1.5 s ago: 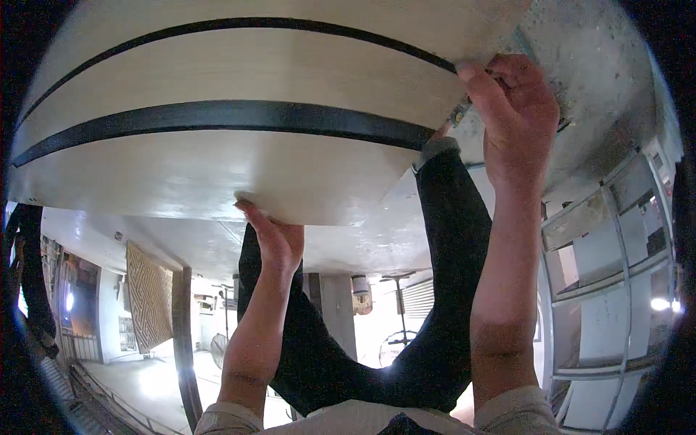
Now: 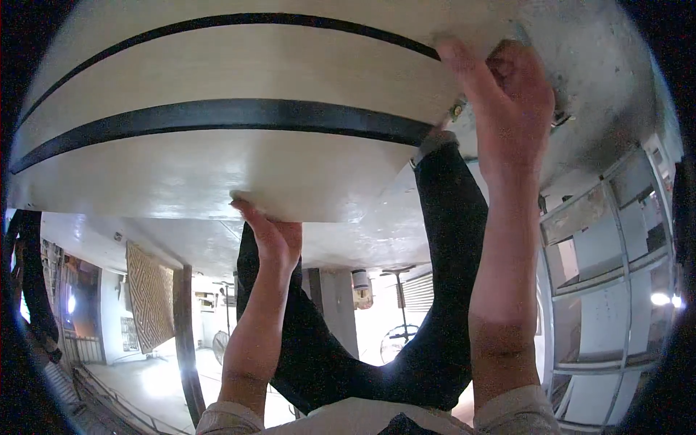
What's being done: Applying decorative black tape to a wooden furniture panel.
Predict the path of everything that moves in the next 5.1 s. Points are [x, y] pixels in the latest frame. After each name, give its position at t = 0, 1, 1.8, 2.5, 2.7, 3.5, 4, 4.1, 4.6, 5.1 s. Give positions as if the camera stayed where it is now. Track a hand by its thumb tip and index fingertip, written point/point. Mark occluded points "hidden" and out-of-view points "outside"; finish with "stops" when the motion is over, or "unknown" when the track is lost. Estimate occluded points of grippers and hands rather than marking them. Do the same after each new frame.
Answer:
thin black tape strip: [250, 18] [275, 18] [278, 16] [269, 16] [267, 15] [277, 12] [283, 15] [287, 15] [286, 16] [277, 15]
right hand: [454, 51]/[469, 59] [458, 81]/[460, 74] [456, 79]/[462, 74] [460, 81]/[463, 75] [462, 79]/[463, 72] [468, 82]/[465, 73] [474, 85]/[464, 77] [472, 83]/[462, 76] [472, 87]/[465, 79] [473, 85]/[468, 81]

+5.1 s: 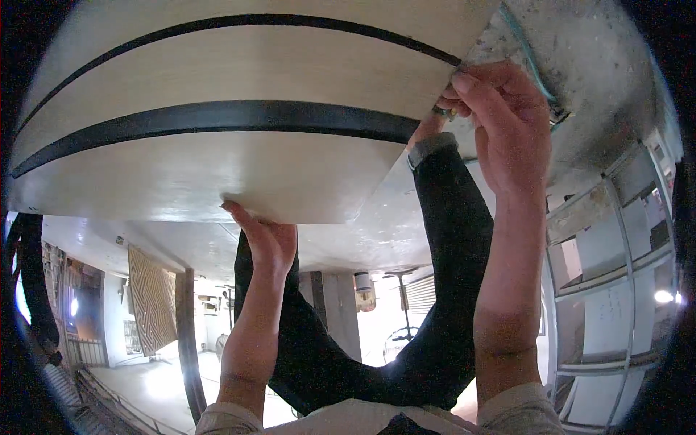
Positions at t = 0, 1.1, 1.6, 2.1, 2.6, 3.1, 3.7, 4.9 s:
thin black tape strip: [250, 20] [250, 16] [243, 15] [236, 20] hidden hidden hidden hidden
left hand: [222, 206]/[257, 173] [224, 205]/[256, 171] [222, 207]/[255, 172] [226, 204]/[259, 171] [232, 202]/[262, 171] [240, 200]/[272, 175] [244, 199]/[272, 176] [273, 159]/[309, 135]
right hand: [461, 80]/[456, 76] [450, 75]/[450, 77] [451, 73]/[452, 79] [458, 80]/[460, 79] [344, 58]/[464, 3] [323, 31]/outside [309, 32]/outside [562, 172]/[544, 174]

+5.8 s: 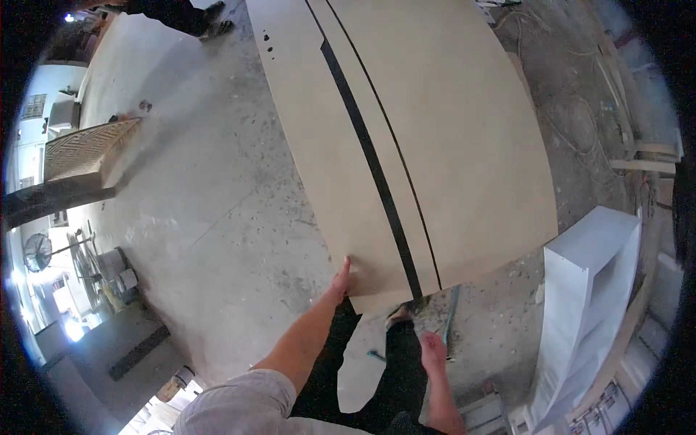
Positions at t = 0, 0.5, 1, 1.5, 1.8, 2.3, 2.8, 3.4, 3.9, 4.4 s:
left hand: [350, 259]/[350, 270] [352, 259]/[350, 272] [345, 261]/[337, 275] [379, 300]/[366, 299] [373, 363]/[347, 346] [369, 356]/[349, 343] [365, 353]/[345, 342] [366, 351]/[347, 342] [368, 352]/[349, 342] [335, 381]/[332, 377]
right hand: [423, 339]/[425, 336] [425, 355]/[430, 345] [440, 343]/[445, 333] [450, 339]/[456, 334] [433, 336]/[438, 331] [428, 333]/[434, 330] [425, 332]/[431, 329] [425, 334]/[431, 331] [432, 337]/[435, 338] [407, 336]/[413, 333]

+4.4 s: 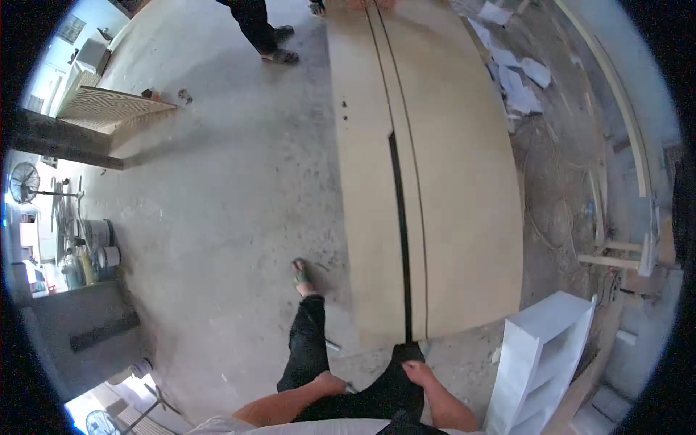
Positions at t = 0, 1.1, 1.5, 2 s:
left hand: [343, 397]/[338, 395] [271, 123]/[266, 130] [334, 60]/[333, 65] [349, 60]/[349, 65]
right hand: [403, 368]/[406, 368] [366, 101]/[367, 108] [377, 47]/[388, 44] [375, 22]/[389, 21]

